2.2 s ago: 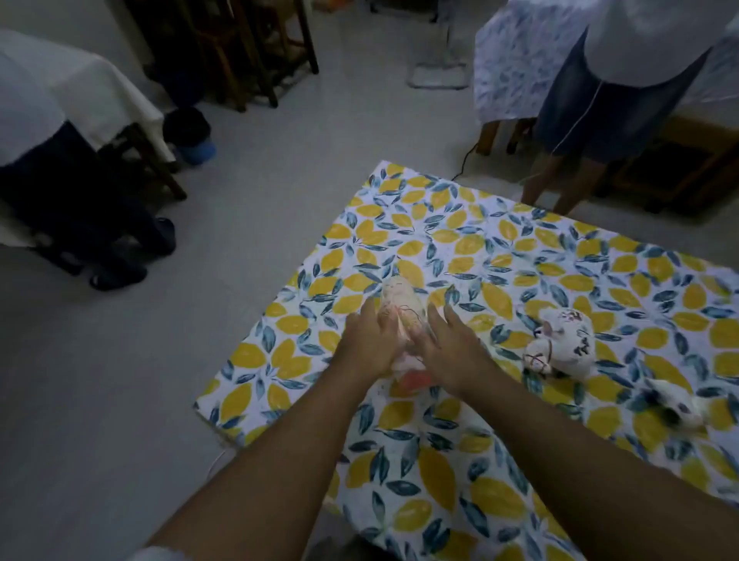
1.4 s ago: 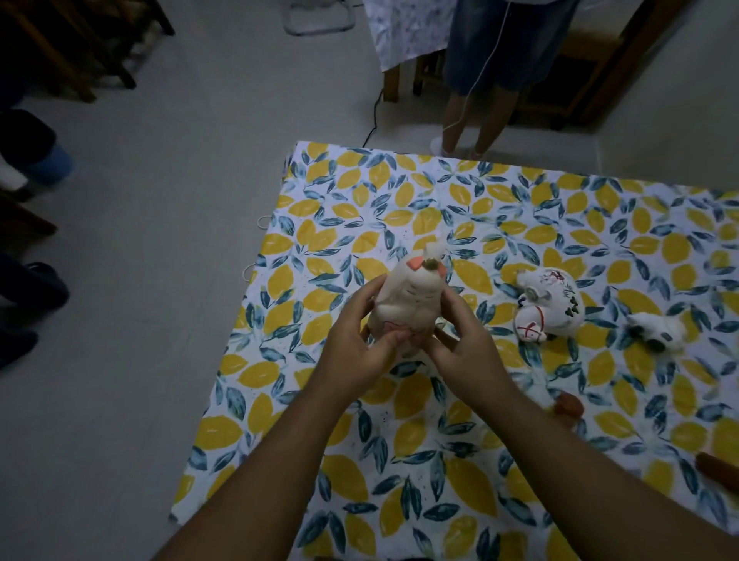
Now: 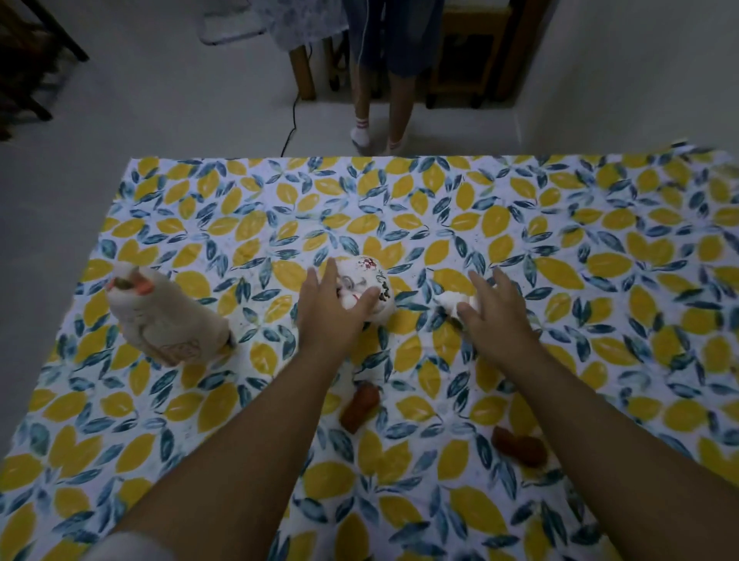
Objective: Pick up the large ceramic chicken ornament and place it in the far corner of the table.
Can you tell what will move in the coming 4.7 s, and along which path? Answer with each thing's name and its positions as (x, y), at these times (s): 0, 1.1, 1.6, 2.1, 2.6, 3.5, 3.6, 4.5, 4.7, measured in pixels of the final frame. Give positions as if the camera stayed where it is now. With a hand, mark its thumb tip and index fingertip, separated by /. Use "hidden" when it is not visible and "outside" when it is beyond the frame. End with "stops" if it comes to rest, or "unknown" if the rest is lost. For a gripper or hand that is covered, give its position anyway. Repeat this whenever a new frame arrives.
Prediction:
medium white painted ceramic figurine: (364, 288) (294, 325) (291, 336) stops
small white ceramic figurine: (457, 304) (372, 334) stops
small brown ornament: (360, 407) (360, 407) (360, 407) (395, 413) (439, 335) stops
small brown ornament: (520, 446) (520, 446) (520, 446) (521, 439) (492, 345) (483, 339) stops
left hand: (375, 287)/(330, 259) (307, 339)/(276, 292) (372, 405)/(363, 360) (403, 424)/(395, 399) (458, 346)/(443, 325) (452, 347)/(438, 331) (452, 347)/(439, 331) (201, 393)/(164, 355) (136, 349)/(98, 317)
right hand: (461, 301)/(470, 275) (360, 351)/(366, 309) (423, 379)/(437, 354) (512, 456)/(523, 428) (486, 354)/(486, 325) (488, 347)/(471, 324) (489, 349)/(472, 327) (225, 388)/(236, 323) (158, 358)/(185, 282)

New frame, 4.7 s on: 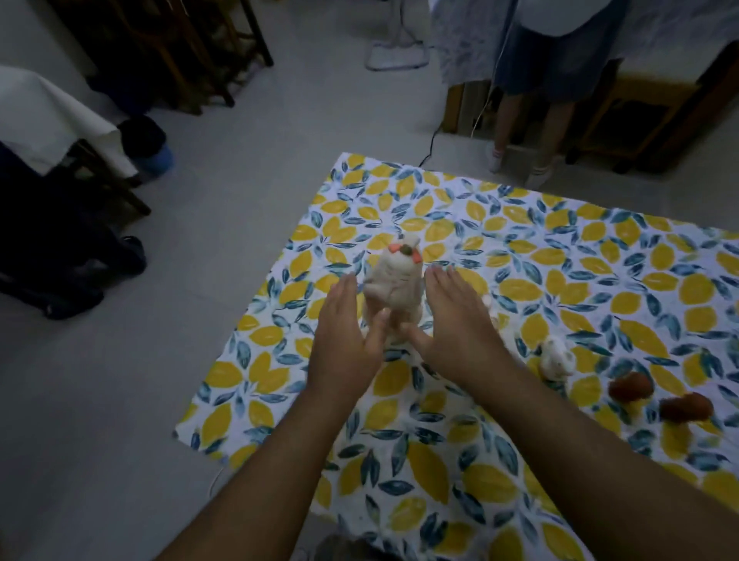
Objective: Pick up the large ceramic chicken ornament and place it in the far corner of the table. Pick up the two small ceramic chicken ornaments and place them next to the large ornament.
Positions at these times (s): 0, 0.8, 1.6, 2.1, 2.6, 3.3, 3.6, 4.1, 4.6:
tall white ceramic figurine: (395, 287) (574, 223) outside outside outside stops
medium white painted ceramic figurine: (486, 338) (486, 338) (486, 338) (486, 338) (486, 338) (486, 338) (504, 332) outside outside
small white ceramic figurine: (557, 359) (557, 359) (557, 359) (557, 359) (557, 359) (557, 359) (550, 360) outside outside
left hand: (387, 306)/(355, 272) (588, 214)/(582, 181) outside outside outside (518, 346)/(478, 297) (514, 344)/(496, 304) outside outside
right hand: (398, 320)/(427, 263) (575, 272)/(648, 202) outside outside outside (531, 375)/(556, 328) (549, 366)/(550, 331) outside outside

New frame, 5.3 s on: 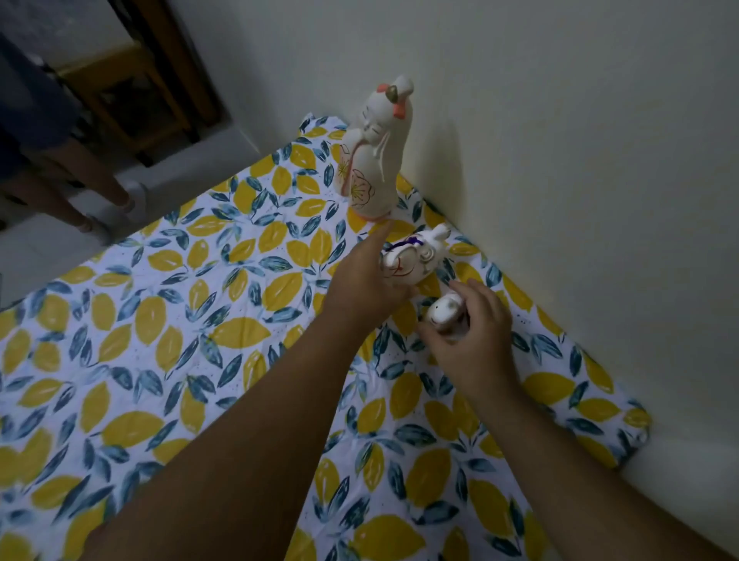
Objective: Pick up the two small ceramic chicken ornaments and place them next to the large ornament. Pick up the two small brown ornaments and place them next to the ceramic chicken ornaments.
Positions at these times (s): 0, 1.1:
medium white painted ceramic figurine: (413, 256) (360, 322)
small white ceramic figurine: (446, 311) (397, 379)
left hand: (416, 287)/(392, 227) (164, 522)/(157, 486)
right hand: (420, 327)/(447, 291) (210, 499)/(200, 466)

